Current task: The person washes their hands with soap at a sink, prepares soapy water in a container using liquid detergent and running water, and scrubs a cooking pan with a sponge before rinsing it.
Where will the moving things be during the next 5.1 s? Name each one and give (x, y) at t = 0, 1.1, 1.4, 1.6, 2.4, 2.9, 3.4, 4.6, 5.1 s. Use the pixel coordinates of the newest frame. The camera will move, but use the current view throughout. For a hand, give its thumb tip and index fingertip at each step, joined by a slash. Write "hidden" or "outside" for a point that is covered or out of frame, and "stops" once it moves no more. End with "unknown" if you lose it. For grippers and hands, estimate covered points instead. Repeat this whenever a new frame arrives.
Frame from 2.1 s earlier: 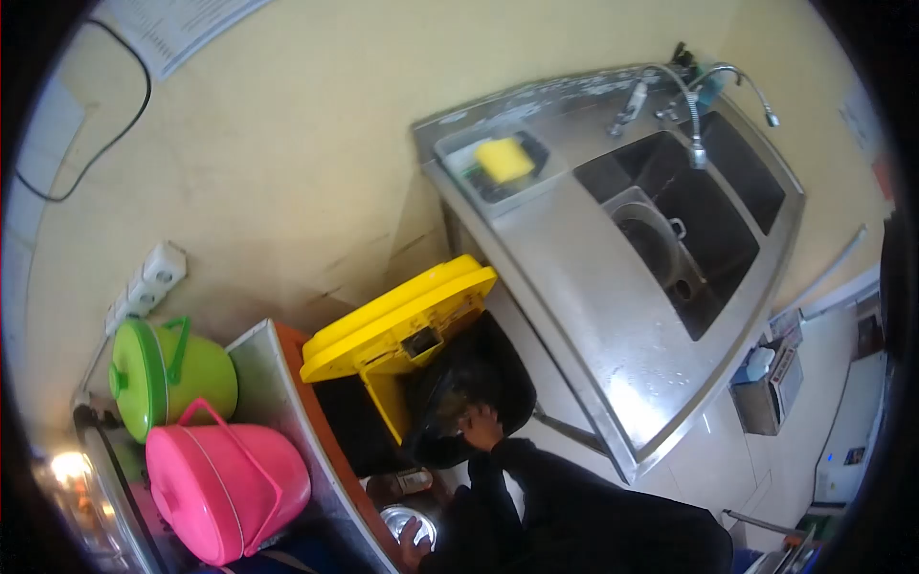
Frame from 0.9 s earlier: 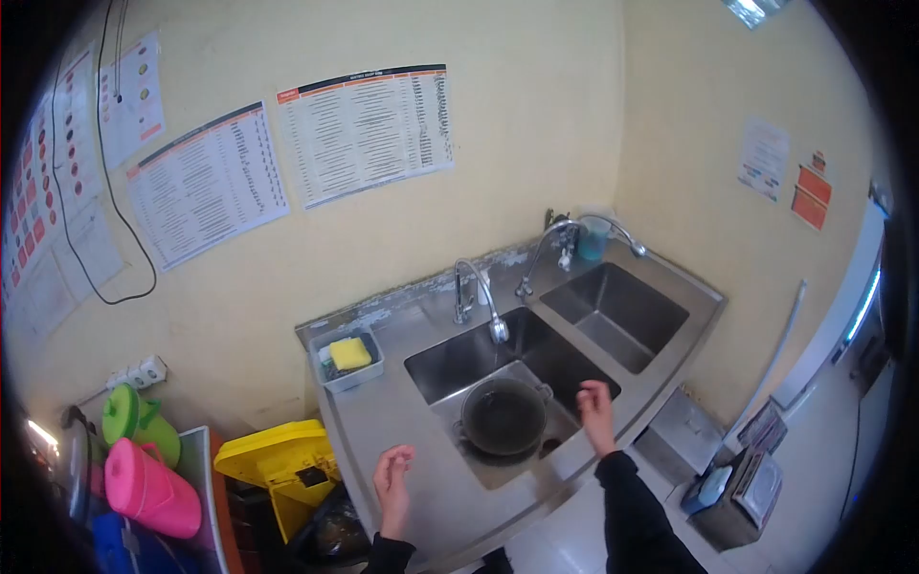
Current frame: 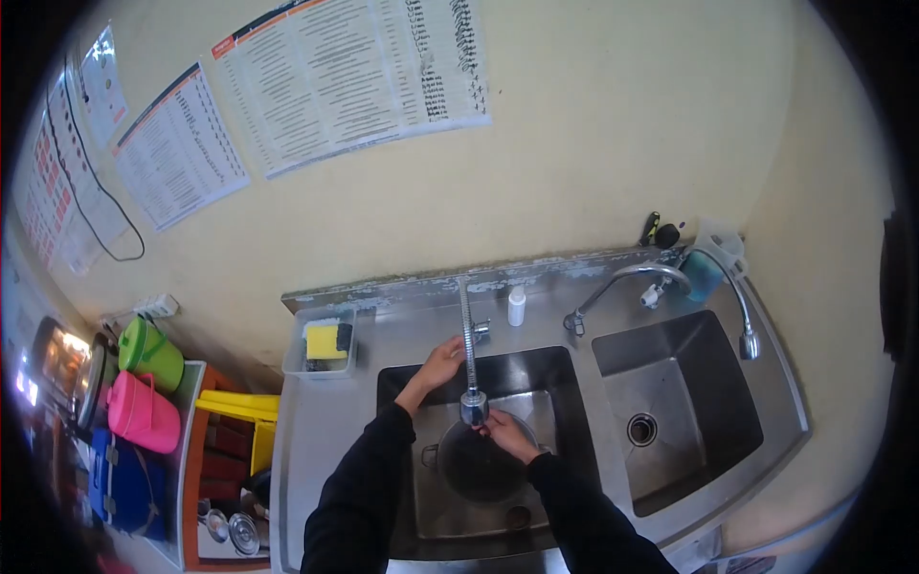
small white soap bottle: (517, 306) (517, 306) (517, 306) (517, 306) (517, 306) (517, 306) (526, 378) (453, 496) (429, 509)
left hand: (469, 349)/(474, 341) (455, 433)/(475, 436) (484, 426)/(495, 422) (460, 432)/(468, 439) (489, 453)/(491, 448) (422, 460)/(439, 461) (475, 448)/(479, 433) (407, 479)/(444, 472) (399, 487)/(437, 474)
right hand: (482, 415)/(473, 419) (478, 432)/(468, 433) (510, 435)/(499, 438) (482, 445)/(468, 445) (513, 436)/(500, 434) (514, 347)/(522, 339) (508, 380)/(525, 371) (474, 500)/(460, 486) (448, 503)/(437, 495)

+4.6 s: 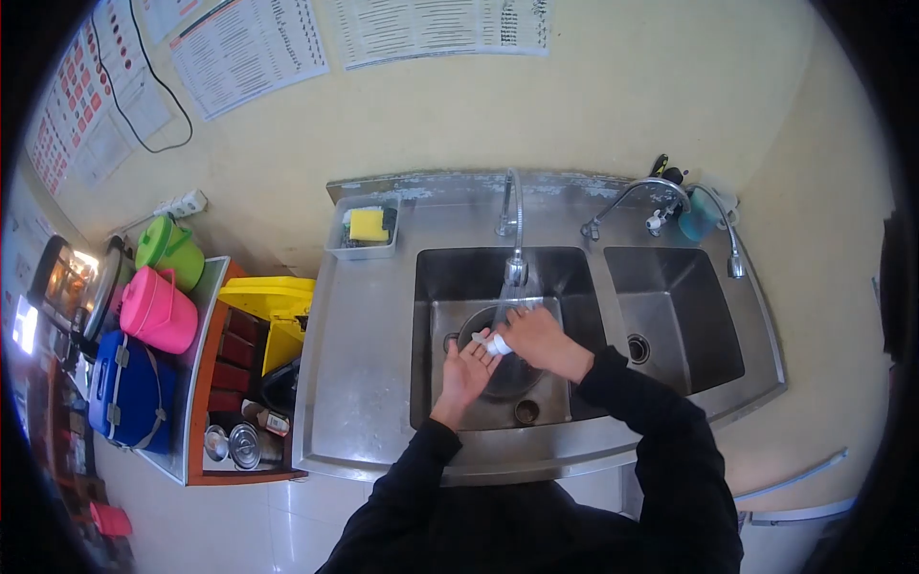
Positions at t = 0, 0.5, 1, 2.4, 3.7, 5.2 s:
small white soap bottle: (503, 342) (485, 348) (486, 341) (470, 329) (484, 297) (540, 213)
left hand: (452, 338)/(486, 330) (448, 340)/(487, 324) (451, 335)/(485, 318) (438, 328)/(471, 310) (427, 327)/(465, 306) (466, 336)/(466, 336)
right hand: (519, 347)/(509, 331) (502, 341)/(495, 332) (500, 335)/(498, 328) (480, 320)/(480, 313) (505, 299)/(496, 286) (473, 326)/(456, 333)

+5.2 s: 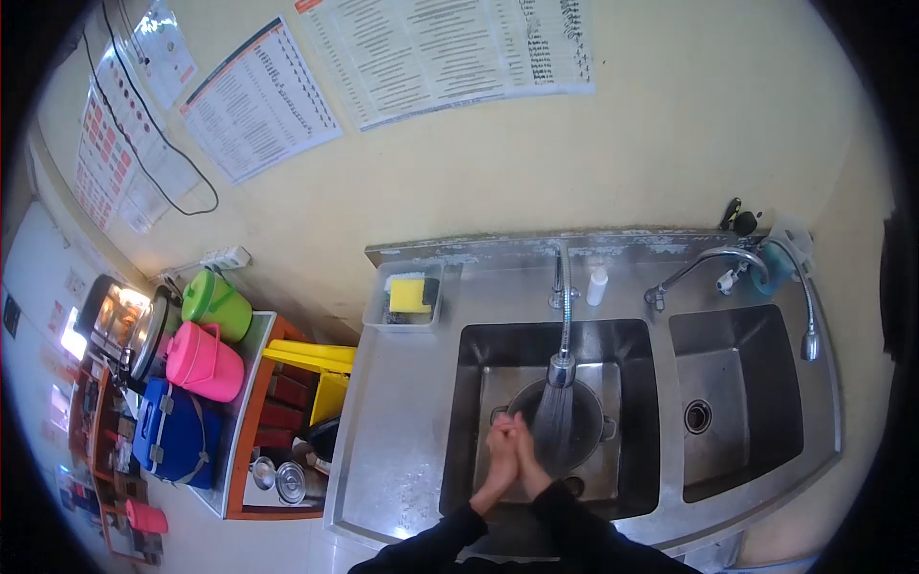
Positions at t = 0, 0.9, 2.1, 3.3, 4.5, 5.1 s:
left hand: (505, 429)/(507, 425) (494, 427)/(499, 406) (511, 423)/(500, 393) (542, 466)/(547, 461) (511, 443)/(513, 422) (524, 451)/(528, 420)
right hand: (513, 417)/(497, 419) (476, 436)/(488, 411) (495, 407)/(481, 386) (496, 471)/(494, 471) (499, 419)/(515, 414) (509, 428)/(514, 415)

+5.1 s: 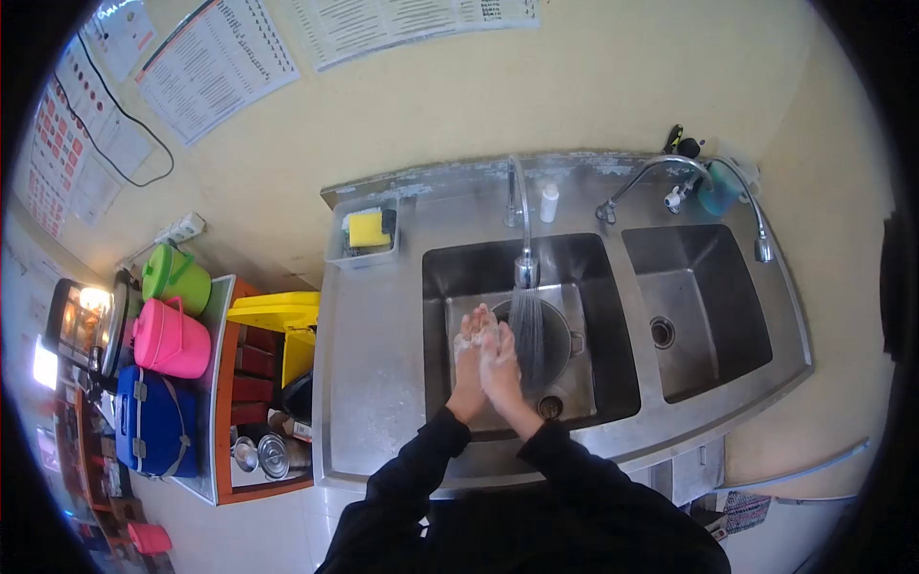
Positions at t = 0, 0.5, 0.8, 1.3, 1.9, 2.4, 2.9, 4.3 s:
left hand: (503, 355)/(502, 321) (483, 333)/(501, 302) (486, 334)/(501, 318) (480, 348)/(496, 346) (476, 335)/(498, 335) (521, 320)/(524, 315) (509, 327)/(525, 329) (513, 325)/(522, 326)
right hand: (486, 331)/(488, 321) (508, 319)/(499, 312) (487, 313)/(478, 318) (481, 341)/(466, 336) (473, 358)/(469, 362) (522, 318)/(516, 315) (527, 331)/(514, 324) (507, 337)/(503, 345)

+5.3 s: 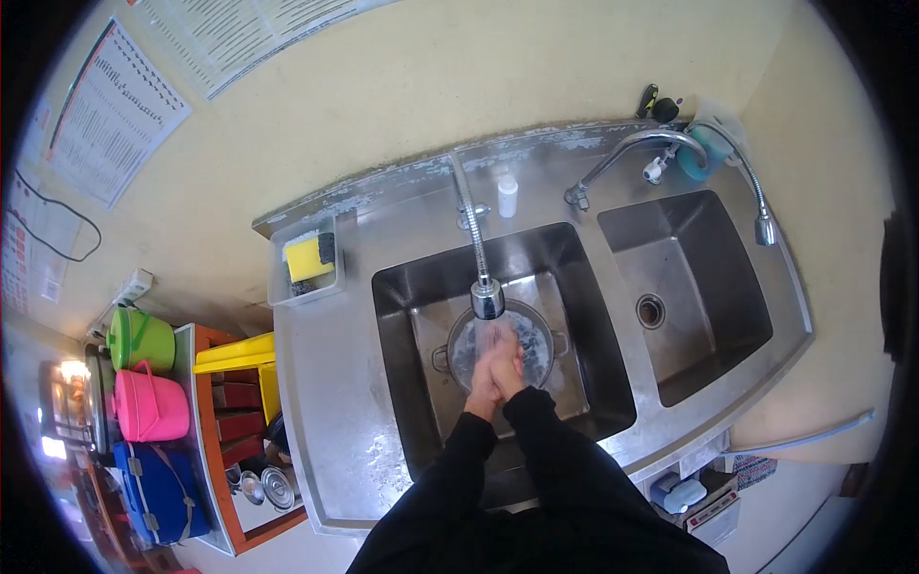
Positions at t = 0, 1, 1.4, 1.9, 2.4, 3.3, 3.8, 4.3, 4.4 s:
left hand: (501, 341)/(511, 337) (484, 324)/(489, 317) (496, 333)/(494, 331) (492, 334)/(494, 331) (493, 324)/(501, 313) (476, 319)/(489, 314) (493, 325)/(497, 318) (493, 321)/(507, 315) (510, 338)/(495, 325)
right hand: (491, 334)/(485, 327) (483, 319)/(473, 314) (478, 336)/(475, 329) (490, 330)/(479, 333) (486, 323)/(475, 325) (471, 349)/(463, 342) (493, 337)/(478, 329) (502, 330)/(498, 329) (503, 325)/(497, 323)

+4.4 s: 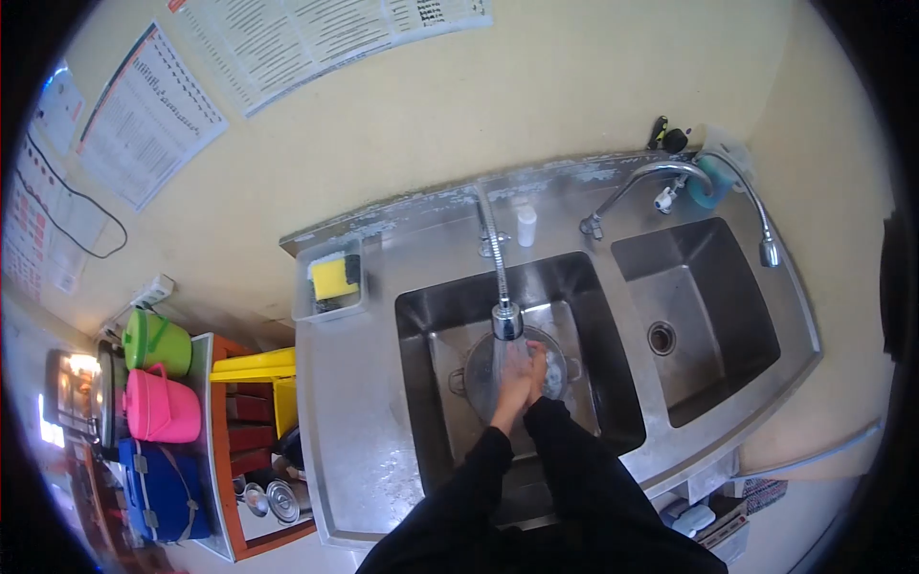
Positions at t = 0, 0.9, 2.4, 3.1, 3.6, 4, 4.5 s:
clear plastic container: (329, 283) (329, 283) (345, 293) (498, 376) (493, 381) (514, 404) (528, 364)
yellow sponge: (332, 280) (332, 280) (332, 280) (513, 371) (542, 353) (533, 377) (549, 343)
steel wool scrubber: (324, 306) (324, 306) (324, 306) (477, 376) (471, 378) hidden hidden
left hand: (526, 361)/(512, 349) (496, 336)/(510, 340) (357, 316)/(357, 329) (486, 406)/(468, 390) (475, 413)/(462, 391) (486, 422)/(486, 411) (494, 390)/(492, 371)
right hand: (519, 349)/(513, 347) (496, 357)/(491, 354) (511, 360)/(512, 358) (528, 388)/(536, 350) (534, 364)/(549, 332) (523, 389)/(554, 359) (540, 361)/(572, 329)

